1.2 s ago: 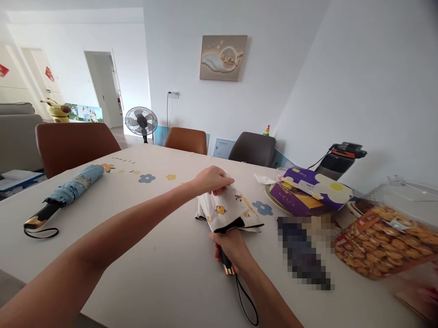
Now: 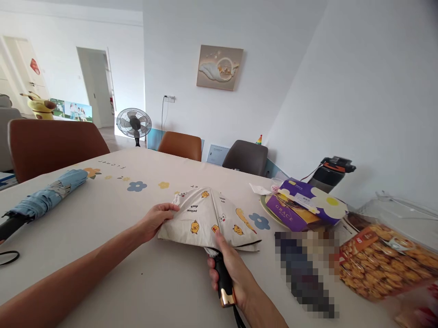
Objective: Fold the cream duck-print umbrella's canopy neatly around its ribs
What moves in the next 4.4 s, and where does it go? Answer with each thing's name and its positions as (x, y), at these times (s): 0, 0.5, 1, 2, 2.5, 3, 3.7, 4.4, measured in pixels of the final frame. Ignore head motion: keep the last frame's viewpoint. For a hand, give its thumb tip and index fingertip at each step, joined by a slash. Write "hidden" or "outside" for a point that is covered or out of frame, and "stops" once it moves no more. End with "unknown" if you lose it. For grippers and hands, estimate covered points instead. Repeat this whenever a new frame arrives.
cream duck-print umbrella: (214, 227) (211, 228) (210, 229) (217, 230) (228, 221) (226, 219) (218, 240) (218, 240)
left hand: (176, 217)/(179, 210) (177, 192)/(179, 193) (177, 188)/(176, 191) (209, 208)/(204, 205) (237, 201)/(231, 199) (230, 201)/(225, 199) (216, 197)/(210, 182) (238, 202)/(243, 210)
right hand: (216, 230)/(213, 252) (208, 235)/(211, 259) (208, 236)/(211, 257) (204, 254)/(208, 262) (213, 248)/(216, 250) (209, 245)/(212, 249) (201, 257)/(201, 267) (200, 258)/(200, 269)

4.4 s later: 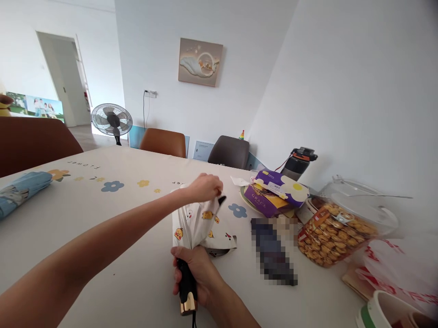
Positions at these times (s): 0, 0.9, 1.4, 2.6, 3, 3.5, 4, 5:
cream duck-print umbrella: (194, 230) (186, 224) (186, 227) (183, 228) (185, 229) (193, 223) (193, 220) (198, 216)
left hand: (213, 192)/(218, 199) (140, 211)/(138, 212) (136, 216)/(148, 220) (156, 187)/(154, 194) (159, 187)/(156, 191) (192, 214)/(186, 217) (194, 212)/(199, 212) (179, 209)/(175, 217)
right hand: (176, 250)/(176, 260) (179, 234)/(179, 252) (176, 249)/(177, 261) (175, 250)/(177, 261) (175, 250)/(178, 261) (179, 244)/(181, 255) (179, 242)/(182, 256) (190, 227)/(190, 254)

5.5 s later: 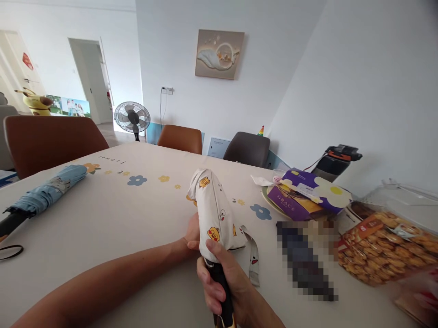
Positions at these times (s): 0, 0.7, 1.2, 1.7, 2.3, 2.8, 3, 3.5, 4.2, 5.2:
cream duck-print umbrella: (215, 226) (208, 231) (202, 242) (204, 243) (207, 236) (200, 237) (203, 237) (202, 234) (202, 232) (199, 236)
right hand: (207, 237)/(192, 247) (193, 253)/(195, 272) (181, 269)/(186, 273) (183, 270)/(190, 271) (186, 263)/(191, 265) (185, 266)/(190, 270) (186, 272)/(190, 275) (203, 237)/(188, 260) (193, 254)/(196, 262) (194, 260)/(198, 264)

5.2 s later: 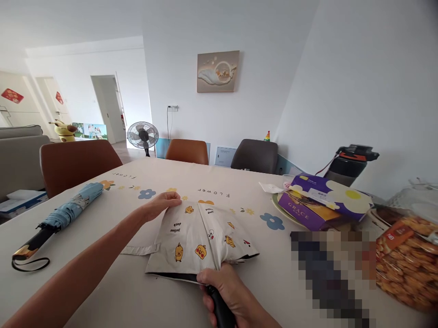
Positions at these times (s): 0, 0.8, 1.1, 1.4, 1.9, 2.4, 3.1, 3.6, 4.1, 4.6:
left hand: (182, 201)/(180, 205) (169, 214)/(172, 211) (174, 218)/(173, 224) (168, 217)/(159, 223) (173, 217)/(176, 217) (239, 229)/(251, 233) (203, 193)/(203, 196) (151, 253)/(154, 259) (152, 252)/(152, 256) (139, 256)/(149, 264)
right hand: (201, 274)/(205, 278) (201, 272)/(206, 279) (202, 270)/(205, 278) (201, 272)/(205, 274) (199, 276)/(203, 277) (199, 278)/(202, 274) (198, 275)/(201, 278) (198, 276)/(204, 278) (200, 260)/(205, 273) (199, 283)/(200, 277)

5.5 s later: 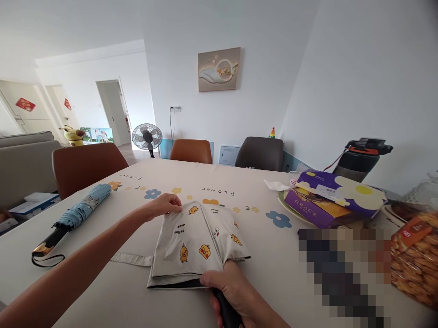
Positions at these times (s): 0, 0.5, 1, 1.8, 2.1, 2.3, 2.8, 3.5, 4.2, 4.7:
cream duck-print umbrella: (204, 250) (205, 250) (201, 252) (203, 254) (204, 252) (206, 251) (203, 246) (206, 246) (205, 243) (208, 236)
left hand: (183, 210)/(180, 209) (182, 217)/(176, 220) (167, 219)/(166, 219) (236, 236)/(244, 248) (241, 222)/(246, 229) (228, 202)/(234, 207) (168, 228)/(170, 239) (165, 247)/(179, 252) (163, 235)/(169, 236) (196, 210)/(190, 216)
right hand: (205, 278)/(206, 270) (205, 277)/(208, 269) (204, 276)/(208, 270) (204, 280)/(208, 271) (204, 279)/(207, 274) (204, 275)/(207, 270) (204, 271)/(210, 266) (204, 262)/(209, 266) (206, 256)/(210, 262) (208, 251)/(211, 256)

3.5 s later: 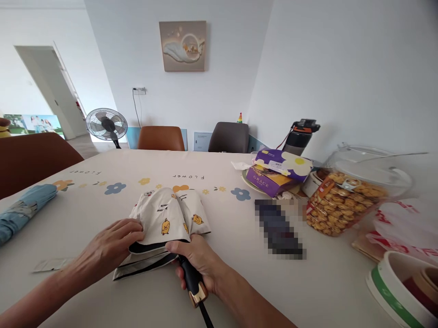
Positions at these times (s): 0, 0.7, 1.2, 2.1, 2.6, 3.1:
cream duck-print umbrella: (172, 229) (172, 226) (176, 218) (174, 219) (174, 220) (180, 217)
left hand: (127, 239)/(145, 240) (126, 227)/(133, 227) (162, 197)/(158, 203) (152, 192)/(152, 192) (147, 190)/(144, 196) (170, 231)/(163, 249)
right hand: (168, 243)/(175, 246) (171, 238)/(177, 241) (174, 232)/(179, 237) (172, 235)/(178, 241) (174, 234)/(179, 240) (176, 238)/(181, 237)

